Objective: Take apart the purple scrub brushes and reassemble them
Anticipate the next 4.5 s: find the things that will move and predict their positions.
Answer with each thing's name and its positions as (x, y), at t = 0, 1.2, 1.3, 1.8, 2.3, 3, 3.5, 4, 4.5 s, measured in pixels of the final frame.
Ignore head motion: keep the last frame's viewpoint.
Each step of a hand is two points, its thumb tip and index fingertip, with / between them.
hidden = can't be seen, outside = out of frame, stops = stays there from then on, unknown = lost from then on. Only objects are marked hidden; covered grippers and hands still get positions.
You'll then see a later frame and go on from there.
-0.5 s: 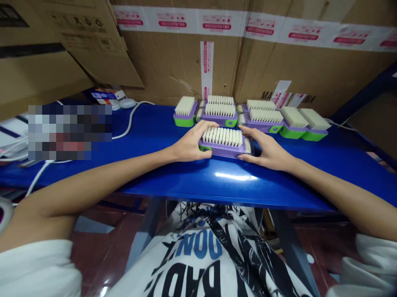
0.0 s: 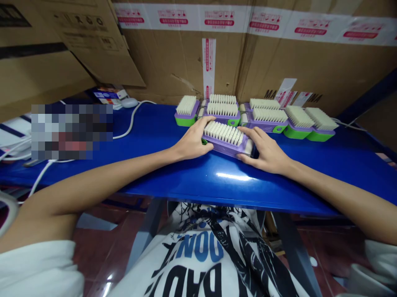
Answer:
purple scrub brush with white bristles: (225, 139) (236, 148) (239, 148) (248, 144) (261, 137) (263, 134) (231, 150) (211, 146) (215, 148)
green plastic end cap: (203, 142) (214, 162) (216, 169) (202, 145) (195, 119) (191, 126) (198, 121) stops
clear plastic end cap: (253, 149) (263, 145) (266, 143) (274, 144) hidden hidden (258, 155) (262, 145) (250, 153)
left hand: (209, 145)/(216, 119) (214, 172)/(226, 137) (214, 163)/(224, 134) (209, 157)/(219, 123) (204, 138)/(210, 107) (197, 137)/(202, 122) (216, 167)/(230, 130) (203, 158)/(216, 132) (207, 162)/(221, 133)
right hand: (237, 156)/(236, 129) (246, 163)/(236, 132) (247, 162)/(239, 131) (256, 158)/(249, 131) (265, 139)/(259, 107) (264, 148)/(259, 120) (238, 168)/(232, 131) (251, 157)/(246, 132) (238, 167)/(232, 144)

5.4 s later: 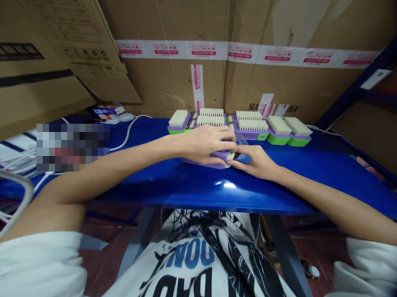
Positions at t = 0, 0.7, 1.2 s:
right hand: (226, 161)/(226, 159) (224, 163)/(229, 162) (230, 165)/(236, 159)

